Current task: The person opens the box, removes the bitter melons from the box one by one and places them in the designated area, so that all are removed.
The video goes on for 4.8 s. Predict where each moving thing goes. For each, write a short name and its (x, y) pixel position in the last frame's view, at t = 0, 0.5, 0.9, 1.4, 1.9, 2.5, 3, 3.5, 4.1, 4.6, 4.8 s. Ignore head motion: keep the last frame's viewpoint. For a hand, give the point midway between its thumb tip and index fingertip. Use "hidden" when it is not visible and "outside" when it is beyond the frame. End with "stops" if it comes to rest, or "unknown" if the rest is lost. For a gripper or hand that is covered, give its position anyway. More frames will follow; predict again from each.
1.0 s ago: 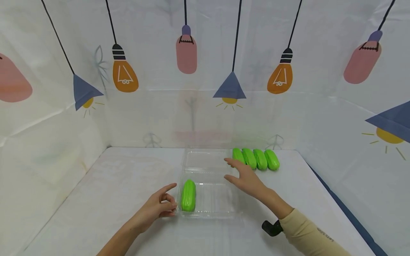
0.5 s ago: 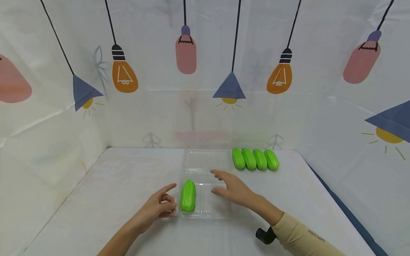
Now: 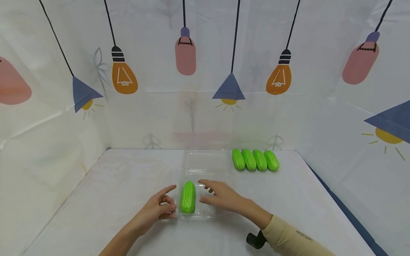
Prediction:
green bitter melon: (188, 197) (188, 197) (187, 197) (188, 197) (188, 195) (191, 192) (197, 189) (207, 181) (220, 171) (234, 163) (240, 161)
right hand: (198, 193) (188, 197) (186, 198) (184, 197) (184, 195) (189, 193) (196, 189) (207, 182) (222, 172) (236, 163) (242, 161)

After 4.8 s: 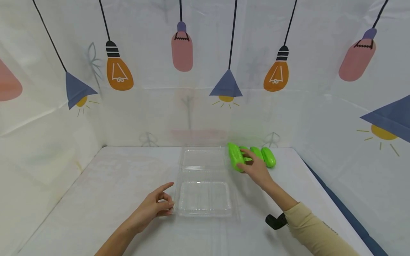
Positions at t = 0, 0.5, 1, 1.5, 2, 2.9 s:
green bitter melon: (237, 158) (251, 152) (265, 151) (272, 151) (279, 154) (281, 159)
right hand: (239, 159) (256, 153) (271, 152) (278, 152) (285, 155) (288, 160)

